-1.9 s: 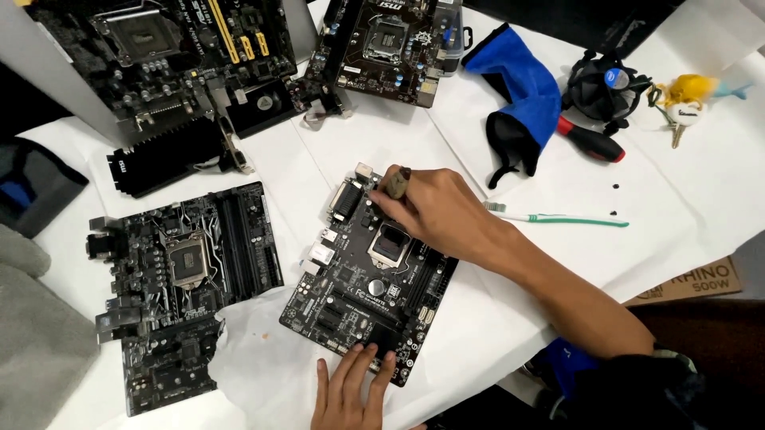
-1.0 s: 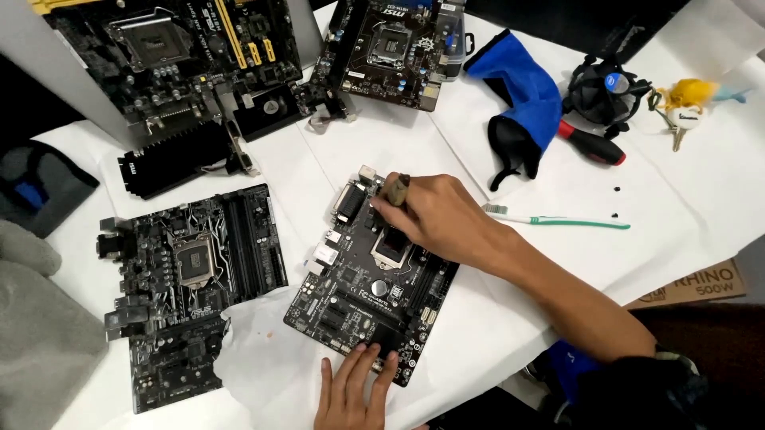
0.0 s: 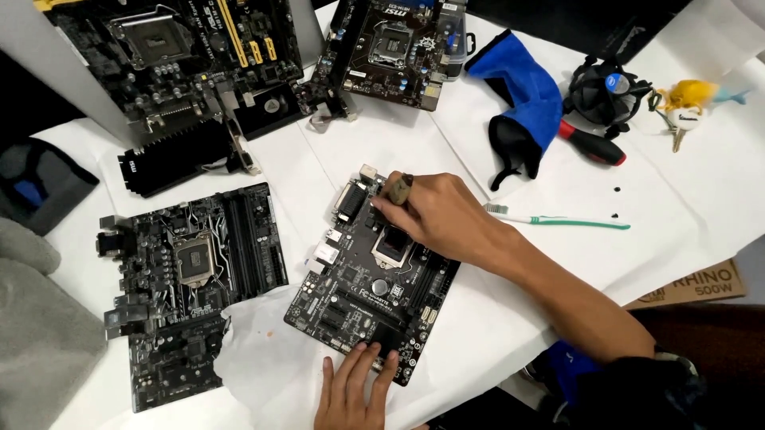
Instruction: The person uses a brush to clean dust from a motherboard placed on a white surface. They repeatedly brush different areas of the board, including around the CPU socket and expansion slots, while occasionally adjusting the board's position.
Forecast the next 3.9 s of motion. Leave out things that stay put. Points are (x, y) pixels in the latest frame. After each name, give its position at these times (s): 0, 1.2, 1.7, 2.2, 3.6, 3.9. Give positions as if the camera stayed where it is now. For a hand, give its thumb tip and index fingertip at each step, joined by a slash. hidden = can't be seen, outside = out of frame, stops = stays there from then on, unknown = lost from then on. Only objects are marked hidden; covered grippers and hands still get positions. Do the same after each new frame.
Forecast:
wooden-handled paintbrush: (398, 193) (397, 194) (399, 211) (390, 277) (400, 240) (400, 237)
left hand: (435, 429)/(395, 352) (435, 429)/(395, 352) (387, 374)/(394, 354) (428, 427)/(394, 354) stops
right hand: (377, 205)/(400, 210) (376, 206)/(403, 213) (380, 227)/(397, 232) (373, 271)/(380, 281) (380, 255)/(395, 253) (380, 254)/(391, 248)

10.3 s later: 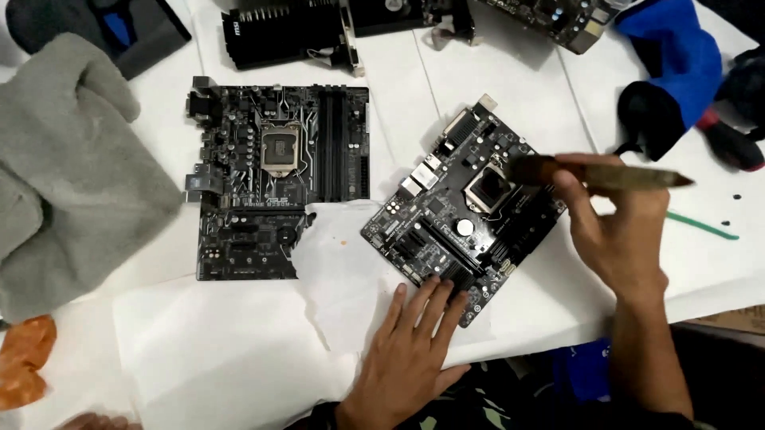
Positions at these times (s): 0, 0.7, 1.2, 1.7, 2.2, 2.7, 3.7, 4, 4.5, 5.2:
wooden-handled paintbrush: (595, 176) (558, 185) (498, 200) (480, 223) (457, 246) (472, 355) (357, 282) (366, 252) (590, 354) (691, 335)
left hand: (473, 366)/(464, 295) (473, 368)/(466, 295) (473, 367)/(466, 296) (469, 367)/(466, 295) (467, 369)/(463, 295) (327, 338)/(300, 327) (321, 326)/(320, 337) (321, 326)/(320, 338) (335, 343)/(325, 354) (476, 392)/(478, 340)
right hand: (558, 174)/(561, 158) (520, 192)/(516, 179) (479, 207)/(475, 195) (450, 230)/(448, 213) (427, 260)/(420, 243) (466, 364)/(429, 347) (342, 309)/(338, 296) (389, 249)/(336, 257) (539, 354)/(530, 339) (710, 346)/(694, 335)

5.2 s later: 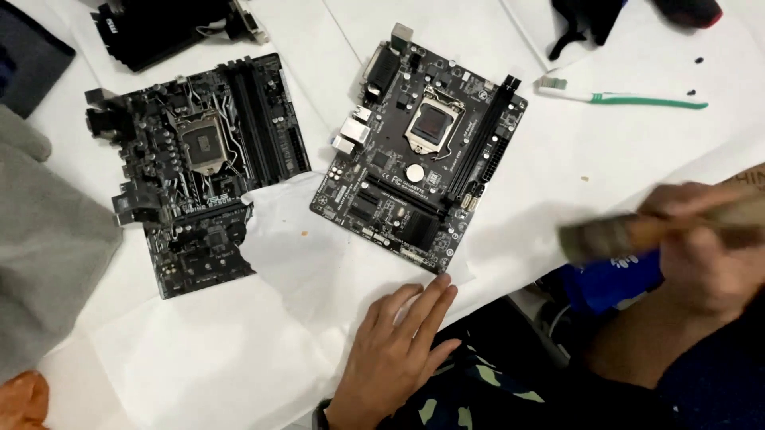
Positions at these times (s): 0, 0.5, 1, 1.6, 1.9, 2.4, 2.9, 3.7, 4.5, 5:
wooden-handled paintbrush: (669, 225) (537, 106) (427, 142) (373, 185) (346, 213) (465, 149) (558, 138) (536, 179) (457, 120) (400, 150)
left hand: (461, 337)/(449, 287) (456, 318)/(441, 268) (451, 322)/(438, 270) (445, 325)/(436, 271) (446, 329)/(433, 270) (443, 329)/(423, 273) (444, 326)/(428, 273) (451, 321)/(441, 269) stops
right hand: (689, 230)/(671, 223) (506, 118)/(509, 119) (398, 157)/(400, 152) (342, 207)/(352, 208) (321, 225)/(330, 215) (425, 160)/(426, 146) (560, 122)/(565, 108) (500, 172)/(504, 180) (420, 123)/(426, 139) (363, 166)/(369, 164)

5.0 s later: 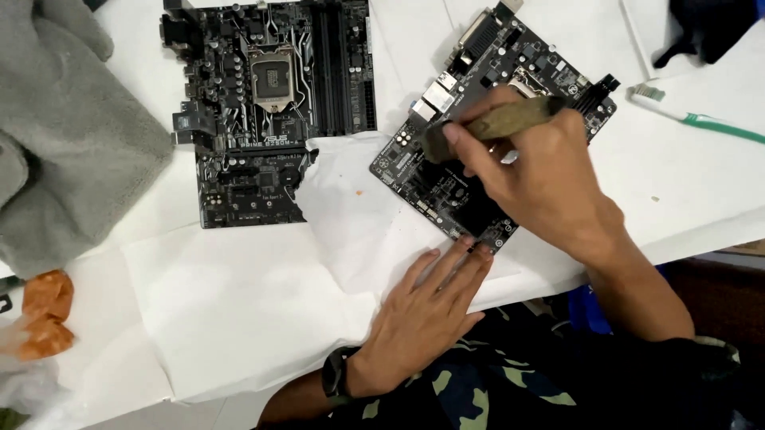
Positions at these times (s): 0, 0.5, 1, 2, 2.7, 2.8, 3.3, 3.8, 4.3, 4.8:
wooden-handled paintbrush: (496, 124) (473, 178) (490, 227) (457, 188) (391, 150) (399, 139) (479, 197) (472, 195) (576, 152) (624, 219)
left hand: (481, 313)/(489, 255) (480, 313)/(485, 252) (477, 306)/(483, 252) (467, 293)/(488, 266) (471, 297)/(489, 268) (473, 301)/(489, 267) (474, 295)/(490, 265) (478, 311)/(492, 267) (482, 315)/(494, 269) (488, 311)/(495, 269)
right hand: (452, 133)/(456, 132) (431, 183)/(434, 177) (450, 246)/(446, 217) (421, 208)/(434, 189) (367, 172)/(379, 165) (370, 159)/(376, 150) (448, 202)/(451, 186) (444, 205)/(452, 198) (515, 154)/(532, 149) (590, 198)/(598, 198)

